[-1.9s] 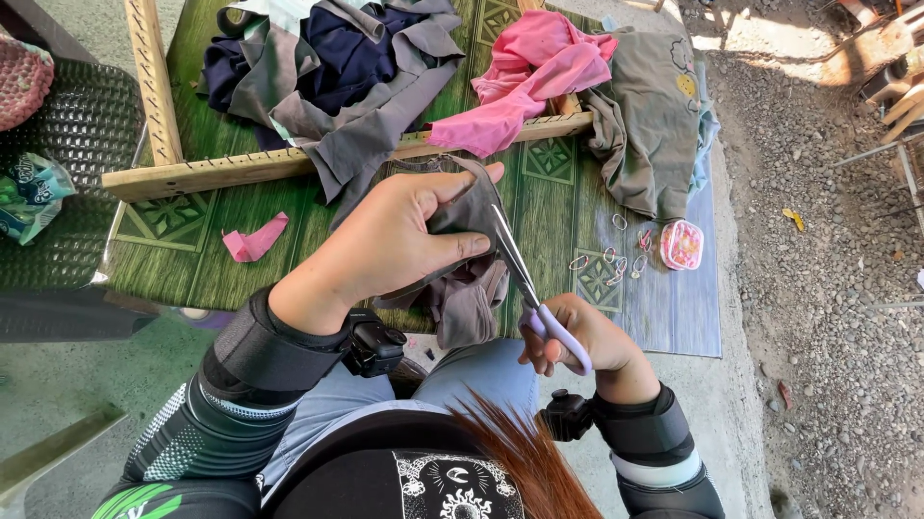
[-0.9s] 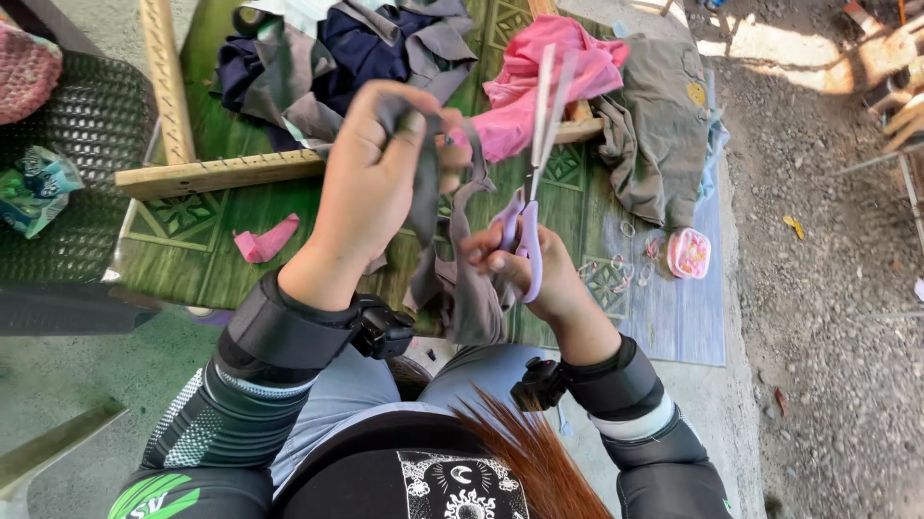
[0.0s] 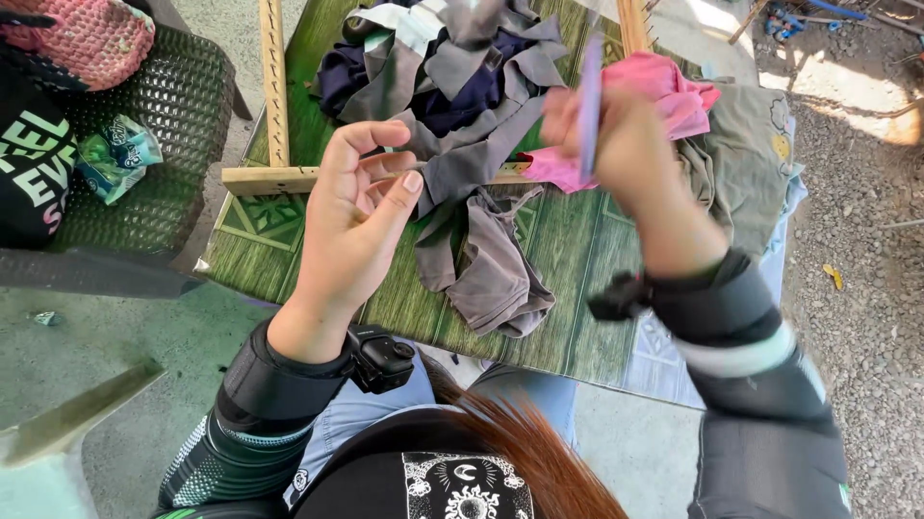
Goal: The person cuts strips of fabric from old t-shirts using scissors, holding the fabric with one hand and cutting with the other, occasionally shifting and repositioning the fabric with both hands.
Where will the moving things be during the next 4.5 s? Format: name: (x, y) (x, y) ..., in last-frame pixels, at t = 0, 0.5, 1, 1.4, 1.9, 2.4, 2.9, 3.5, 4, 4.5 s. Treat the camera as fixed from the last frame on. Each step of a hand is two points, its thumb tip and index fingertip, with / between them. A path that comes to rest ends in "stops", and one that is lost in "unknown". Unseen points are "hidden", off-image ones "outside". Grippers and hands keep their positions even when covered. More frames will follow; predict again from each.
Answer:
scissors with lilac handles: (591, 94) (536, 237) (824, 274) (666, 330) (716, 263) (686, 270) (694, 272) (563, 365) (575, 354) (583, 361)
gray-brown t-shirt piece: (488, 271) (488, 271) (573, 279) (575, 299) (570, 284) (563, 269) (556, 250) (554, 216) (532, 204) (551, 226)
left hand: (418, 182)/(401, 138) (432, 219)/(439, 205) (571, 316)/(577, 298) (596, 319)/(619, 292) (564, 315)/(545, 291) (555, 249)/(552, 273) (544, 234)/(573, 225) (574, 261)/(582, 218) (557, 256)/(536, 217) (562, 285)/(580, 215)
right hand: (562, 135)/(563, 121) (512, 282)/(520, 269) (682, 281)/(713, 267) (578, 369)/(600, 338) (611, 298)/(640, 290) (631, 314)/(618, 288) (610, 302)/(630, 291) (589, 436)/(546, 406) (598, 421)/(550, 397) (607, 428)/(564, 405)

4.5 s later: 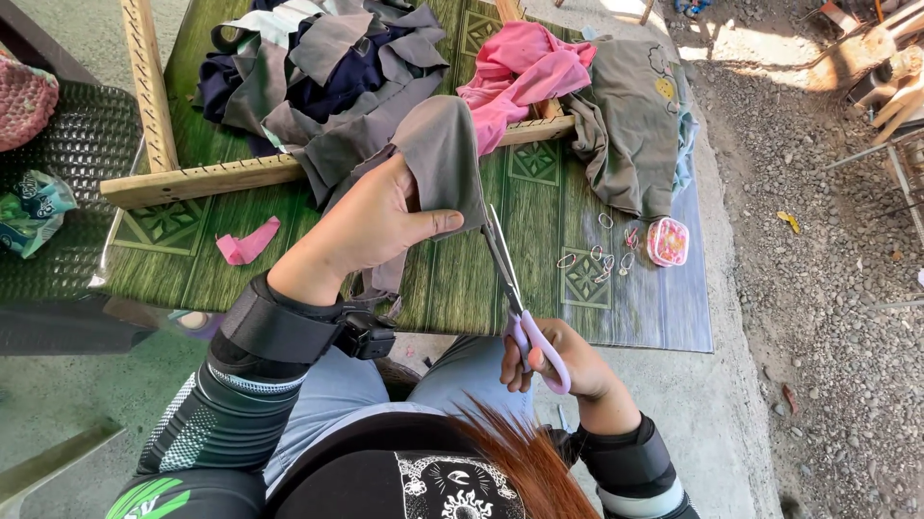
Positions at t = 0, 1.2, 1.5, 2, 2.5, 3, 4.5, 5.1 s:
scissors with lilac handles: (515, 304) (522, 318) (525, 310) (519, 304) (522, 306) (523, 321) (515, 320) (513, 304)
gray-brown t-shirt piece: (436, 166) (467, 185) (474, 203) (476, 206) (476, 207) (470, 207) stops
left hand: (460, 220)/(464, 152) (489, 273)/(484, 227) (490, 288)/(451, 251) (487, 293)/(443, 256) (491, 299)/(452, 259) (486, 269)/(486, 213) (488, 242)/(481, 189) (493, 262)/(478, 191)
right hand: (542, 358)/(511, 355) (532, 375)/(526, 378) (545, 371)/(523, 371) (539, 371)/(518, 364) (523, 361)/(524, 362) (518, 368)/(528, 369) (512, 367)/(517, 364) (513, 356)/(515, 357)

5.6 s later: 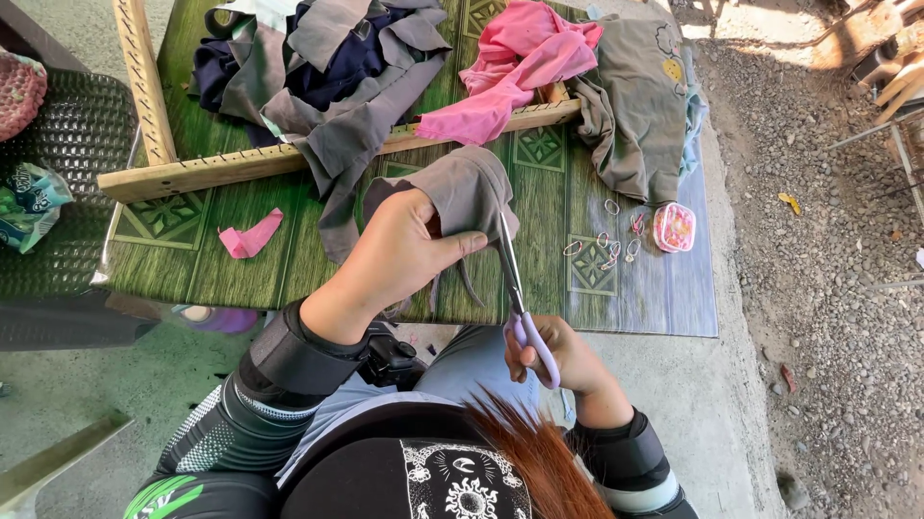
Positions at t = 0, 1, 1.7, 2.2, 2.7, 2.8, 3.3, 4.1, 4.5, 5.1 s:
gray-brown t-shirt piece: (465, 199) (466, 219) (456, 206) (472, 218) (457, 203) (461, 200) (467, 205) (479, 200) (489, 189) (482, 215)
left hand: (483, 240)/(484, 224) (484, 279)/(442, 268) (487, 223)/(491, 205) (500, 262)/(504, 219) (482, 225)/(478, 223) (480, 230)/(476, 228) (488, 255)/(471, 258) (495, 236)/(483, 225) (508, 252)/(485, 232) (466, 202)/(492, 186)
right hand: (522, 358)/(519, 355) (537, 362)/(518, 355) (510, 348)/(521, 354) (514, 347)/(520, 351) (510, 350)/(520, 355) (507, 351)/(518, 353) (508, 348)/(513, 352) (516, 346)/(519, 349) (533, 353)/(512, 342) (511, 342)/(521, 343)

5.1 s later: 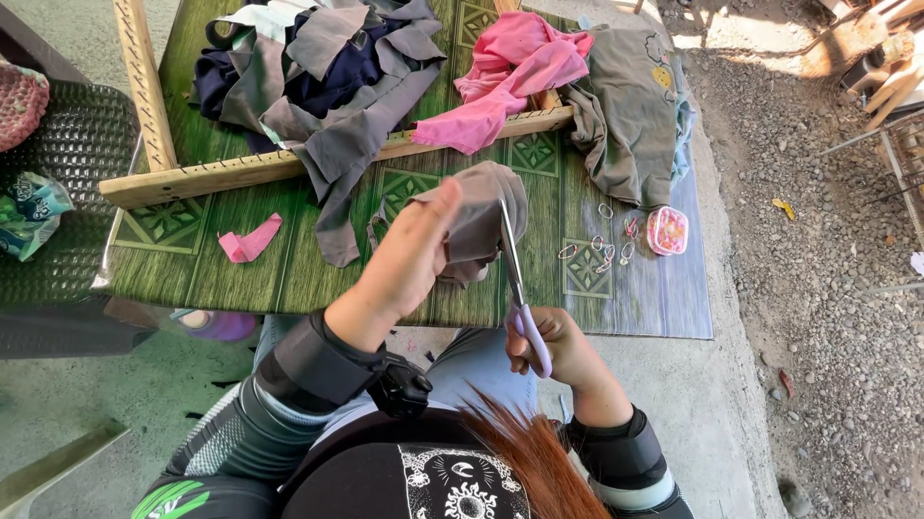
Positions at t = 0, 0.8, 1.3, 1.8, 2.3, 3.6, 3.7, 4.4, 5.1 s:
gray-brown t-shirt piece: (479, 216) (478, 208) (480, 212) (461, 211) (466, 211) (459, 221) (465, 214) (465, 222) (475, 227)
left hand: (464, 204)/(489, 188) (495, 259)/(500, 187) (494, 257)/(494, 233) (467, 212)/(472, 195) (488, 258)/(472, 249) (470, 199)/(482, 165) (490, 218)/(489, 179) (487, 233)/(479, 202) (503, 251)/(487, 154)

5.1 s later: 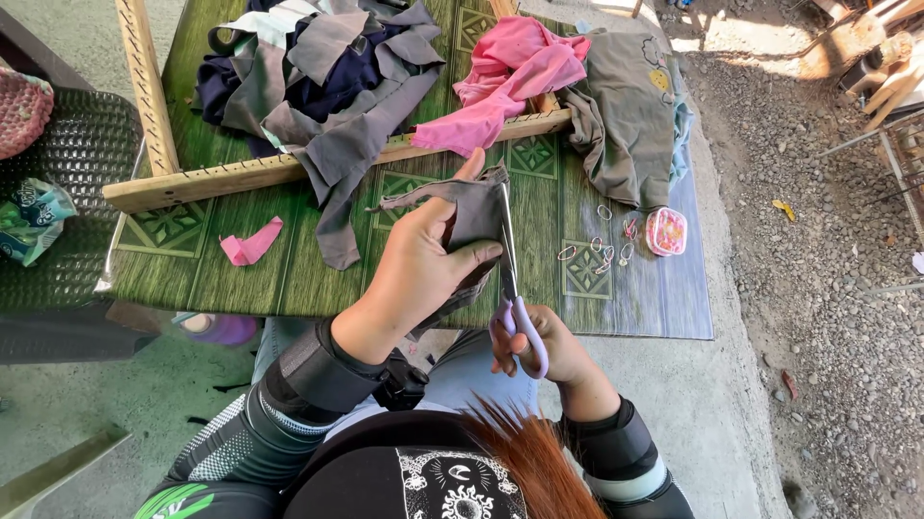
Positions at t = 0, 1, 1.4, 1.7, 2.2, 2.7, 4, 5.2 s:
scissors with lilac handles: (511, 285) (515, 265) (523, 258) (509, 271) (517, 290) (520, 291) (504, 241) (536, 200)
gray-brown t-shirt piece: (471, 228) (480, 241) (488, 240) (466, 245) (459, 251) (458, 262) (442, 252) (433, 240)
left hand: (500, 252)/(482, 156) (489, 221)/(487, 226) (492, 221)/(486, 235) (470, 201)/(479, 198) (469, 202)/(469, 172) (484, 216)/(490, 172) (454, 199)/(454, 128) (422, 177)/(436, 185)
right hand: (524, 348)/(509, 344) (535, 334)/(494, 322) (545, 327)/(502, 317) (527, 335)/(501, 327) (546, 349)/(515, 341) (530, 349)/(524, 347) (500, 299)/(505, 305) (529, 279)/(511, 284)

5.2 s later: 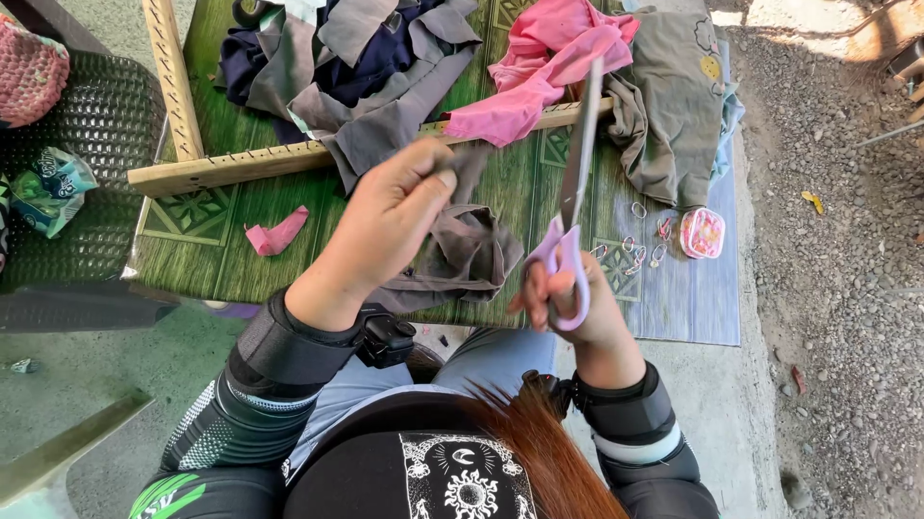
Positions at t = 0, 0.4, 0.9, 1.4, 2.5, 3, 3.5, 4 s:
scissors with lilac handles: (569, 209) (530, 183) (622, 9) (521, 155) (582, 229) (686, 225) (865, 288) (716, 211)
gray-brown t-shirt piece: (462, 252) (459, 212) (459, 212) (459, 212) (485, 273) (504, 273) (660, 253) (537, 247)
gray fabric strip: (459, 170) (495, 197) (428, 45) (352, 48) stops
left hand: (453, 186)/(467, 194) (504, 219)/(513, 203) (394, 184)/(355, 89) (408, 198)/(410, 177) (484, 253)/(500, 228) (463, 258)/(475, 220) (446, 307)/(452, 289) (526, 274)/(538, 228)
right hand: (557, 293)/(536, 293) (466, 278)/(464, 232) outside/(606, 14) (511, 221)/(524, 207) (516, 293)/(529, 277) (576, 268)/(601, 252) (750, 255)/(774, 258) (587, 249)/(616, 229)

